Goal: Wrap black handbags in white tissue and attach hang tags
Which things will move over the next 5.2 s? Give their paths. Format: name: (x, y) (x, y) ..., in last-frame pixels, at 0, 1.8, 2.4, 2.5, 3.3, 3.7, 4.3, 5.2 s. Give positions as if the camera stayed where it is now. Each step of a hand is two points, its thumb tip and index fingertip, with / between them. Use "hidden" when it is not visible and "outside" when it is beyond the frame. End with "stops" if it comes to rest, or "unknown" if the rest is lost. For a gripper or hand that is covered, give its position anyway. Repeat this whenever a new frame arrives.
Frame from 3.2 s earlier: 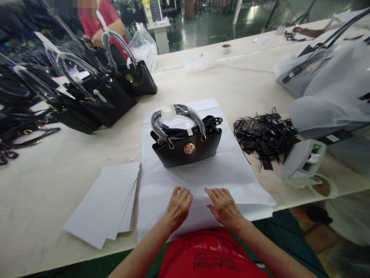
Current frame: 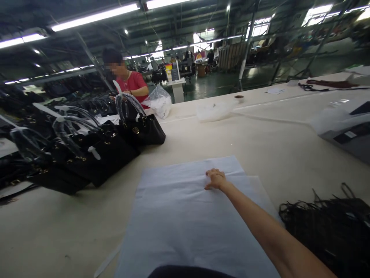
white tissue sheet: (194, 212) outside outside outside outside outside outside outside
right hand: (207, 189)/(205, 176) outside unknown

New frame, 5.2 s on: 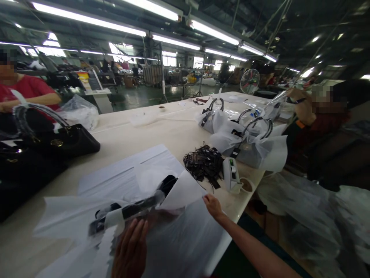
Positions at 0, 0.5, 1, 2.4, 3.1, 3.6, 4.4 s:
white tissue sheet: (150, 201) (151, 211) stops
black hang tag with string: hidden (216, 164) (221, 162) (195, 189) (195, 199) (192, 207) (168, 266)
right hand: (203, 198)/(201, 201) (213, 166)/(216, 164) (231, 170)/(226, 163) (219, 202)/(209, 192) (213, 224)/(209, 207) (205, 245)/(199, 227) (174, 263)/(163, 257)

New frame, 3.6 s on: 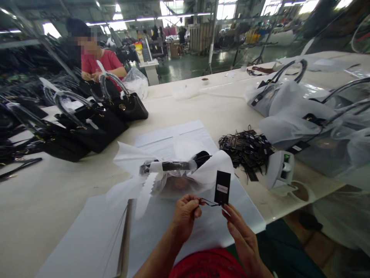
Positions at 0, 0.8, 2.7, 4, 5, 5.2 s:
black hang tag with string: (222, 188) (192, 223) (166, 190) hidden (167, 202) (162, 191)
left hand: (201, 200)/(197, 202) (196, 230)/(197, 228) (149, 171)/(150, 171) (158, 185)/(159, 188) (160, 190)/(159, 192) (154, 200)/(155, 197)
right hand: (229, 225)/(226, 207) (198, 224)/(189, 214) (161, 170)/(166, 179) (166, 172)/(169, 179) (162, 207)/(163, 200) unknown

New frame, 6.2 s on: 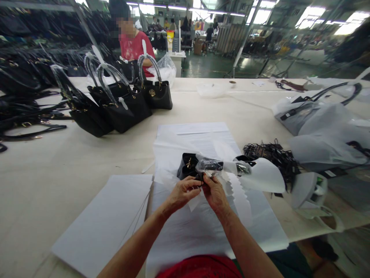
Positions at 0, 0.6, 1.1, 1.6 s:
black hang tag with string: (203, 178) (207, 170) (199, 181) (172, 200)
left hand: (200, 192)/(204, 186) (200, 181)/(204, 180) (189, 187)/(196, 184) (162, 211)/(167, 203)
right hand: (203, 176)/(203, 175) (196, 187)/(196, 184) (207, 183)/(208, 181) (203, 181)/(204, 178)

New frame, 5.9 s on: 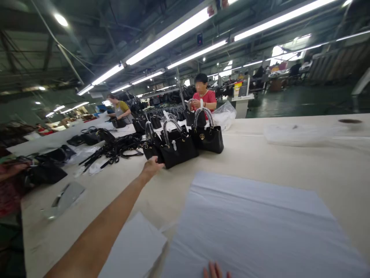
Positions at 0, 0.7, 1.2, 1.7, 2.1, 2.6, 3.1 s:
black handbag with gold emblem: (178, 148) (176, 154) (174, 158) outside outside outside outside

